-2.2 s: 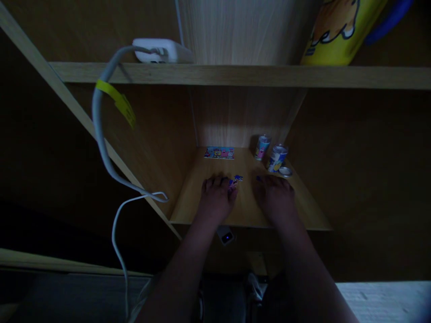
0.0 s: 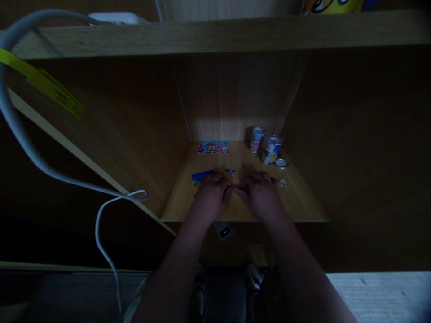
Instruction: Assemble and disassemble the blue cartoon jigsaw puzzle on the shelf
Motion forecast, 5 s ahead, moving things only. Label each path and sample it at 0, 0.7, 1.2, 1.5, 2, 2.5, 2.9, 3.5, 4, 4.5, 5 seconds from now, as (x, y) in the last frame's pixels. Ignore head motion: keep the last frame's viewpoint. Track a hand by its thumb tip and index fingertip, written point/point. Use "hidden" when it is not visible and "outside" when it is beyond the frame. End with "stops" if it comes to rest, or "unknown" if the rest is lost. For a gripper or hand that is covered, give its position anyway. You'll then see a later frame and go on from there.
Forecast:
blue cartoon jigsaw puzzle: (202, 180) (202, 180) (202, 180) (202, 180) (202, 180) (202, 180) (202, 180) (208, 178) (233, 180) (233, 185) (235, 188)
left hand: (230, 188)/(232, 190) (227, 185)/(221, 174) (229, 187)/(235, 179) (230, 189)/(232, 178) (229, 187)/(231, 182) (231, 188)/(235, 188) (228, 189)/(239, 190) (221, 181)/(221, 180) (230, 186)/(230, 177) (227, 185)/(229, 183) (227, 184)/(227, 183)
right hand: (237, 187)/(245, 189) (247, 183)/(243, 183) (233, 191)/(230, 178) (233, 191)/(230, 174) (236, 189)/(234, 179) (237, 189)/(234, 190) (236, 187)/(237, 186) (230, 197)/(227, 193) (235, 187)/(236, 179) (230, 198)/(228, 182) (229, 203)/(227, 186)

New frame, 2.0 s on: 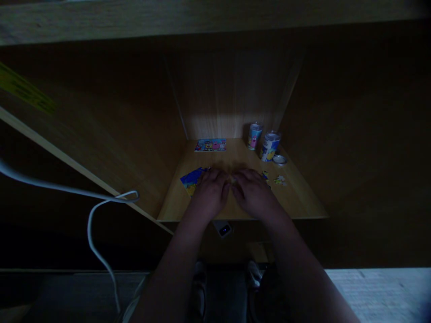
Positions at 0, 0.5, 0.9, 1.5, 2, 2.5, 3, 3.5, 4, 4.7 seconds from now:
blue cartoon jigsaw puzzle: (193, 180) (193, 180) (193, 180) (203, 178) (228, 178) (228, 184) (230, 187) (229, 184) (226, 183) (225, 184)
left hand: (227, 186)/(229, 180) (229, 186)/(233, 187) (226, 187)/(237, 188) (219, 179)/(219, 179) (228, 185)/(228, 175) (224, 183)/(226, 181) (224, 182)/(225, 182) (222, 182)/(220, 179) stops
right hand: (234, 187)/(231, 177) (234, 187)/(231, 188) (234, 186)/(235, 184) (227, 195)/(225, 192) (233, 186)/(234, 178) (227, 196)/(226, 180) (226, 202)/(224, 184) (226, 200)/(225, 186) (227, 196)/(229, 187) (231, 191)/(230, 189)

